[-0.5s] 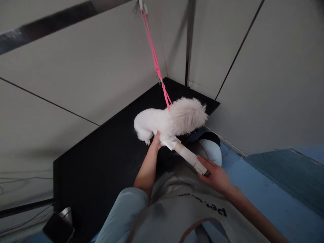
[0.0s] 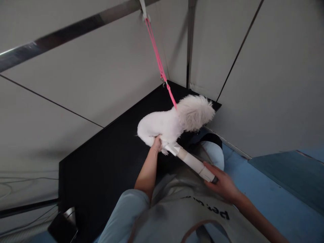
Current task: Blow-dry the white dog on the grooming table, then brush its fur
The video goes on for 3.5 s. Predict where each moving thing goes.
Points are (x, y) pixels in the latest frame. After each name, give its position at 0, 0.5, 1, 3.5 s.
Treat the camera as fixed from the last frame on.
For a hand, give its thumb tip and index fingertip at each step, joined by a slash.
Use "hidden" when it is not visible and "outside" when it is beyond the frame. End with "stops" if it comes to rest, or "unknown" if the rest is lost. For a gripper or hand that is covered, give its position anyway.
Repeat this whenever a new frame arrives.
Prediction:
white pet dryer brush: (192, 161) (194, 162) (197, 160) (196, 152)
small white dog: (171, 122) (174, 121) (178, 114) (178, 113)
right hand: (206, 179)/(202, 163) (207, 182)/(205, 166) (206, 183)/(204, 170) (205, 173)/(207, 158)

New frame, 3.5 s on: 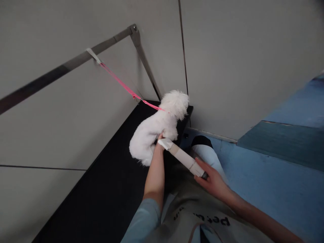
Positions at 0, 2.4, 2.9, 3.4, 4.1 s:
white pet dryer brush: (183, 157) (170, 157) (173, 156) (173, 159) (175, 167)
small white dog: (157, 127) hidden (133, 160) (131, 164) (131, 165)
right hand: (197, 174)/(194, 159) (188, 163)/(179, 155) (192, 161)/(182, 155) (193, 164)/(182, 158) (195, 169)/(184, 165)

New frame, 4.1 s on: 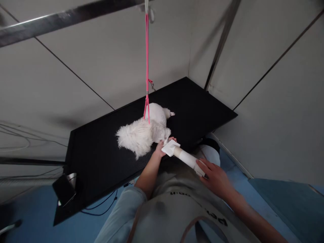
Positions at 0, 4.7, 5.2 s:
white pet dryer brush: (184, 157) (174, 159) (164, 150)
small white dog: (149, 128) (143, 123) (139, 123)
left hand: (167, 137)/(173, 137) (147, 131)/(158, 135) unknown
right hand: (203, 173)/(194, 161) (183, 172)/(178, 156) (174, 159)/(167, 147)

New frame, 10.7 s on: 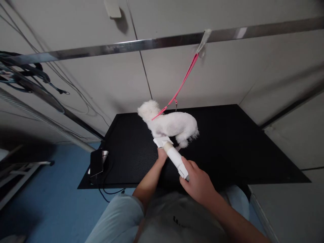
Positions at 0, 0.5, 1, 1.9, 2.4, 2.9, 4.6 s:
white pet dryer brush: (174, 156) (185, 162) (184, 168) (183, 163) (183, 162) (182, 170) (193, 163)
small white dog: (168, 125) (170, 126) (170, 127) (167, 129) (166, 130) (166, 131) (160, 131)
left hand: (170, 145)/(167, 145) (172, 144)/(172, 146) (167, 137)/(168, 142) (160, 138)/(166, 145) unknown
right hand: (185, 175)/(181, 158) (197, 182)/(194, 164) (198, 192)/(191, 172) (196, 185)/(190, 166) (196, 182)/(190, 163) (197, 188)/(188, 169) (203, 183)/(202, 167)

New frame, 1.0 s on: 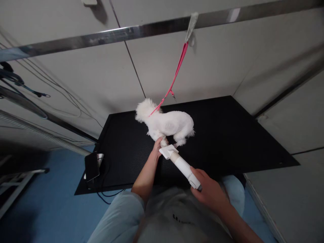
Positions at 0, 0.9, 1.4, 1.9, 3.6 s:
white pet dryer brush: (181, 164) (180, 159) (180, 158) (179, 166) (190, 158)
small white dog: (165, 124) (162, 126) (161, 127) (161, 128) (155, 128)
left hand: (162, 134)/(163, 139) (155, 136)/(162, 142) unknown
right hand: (195, 186)/(189, 167) (194, 179)/(187, 161) (194, 176)/(186, 159) (194, 183)/(185, 165) (200, 176)/(199, 161)

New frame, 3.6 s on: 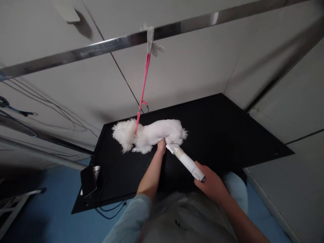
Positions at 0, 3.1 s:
white pet dryer brush: (186, 161) (191, 149)
small white dog: (150, 134) (136, 136)
left hand: (166, 139)/(167, 137) (172, 133)/(169, 131)
right hand: (198, 178)/(195, 162) (216, 171)/(201, 153)

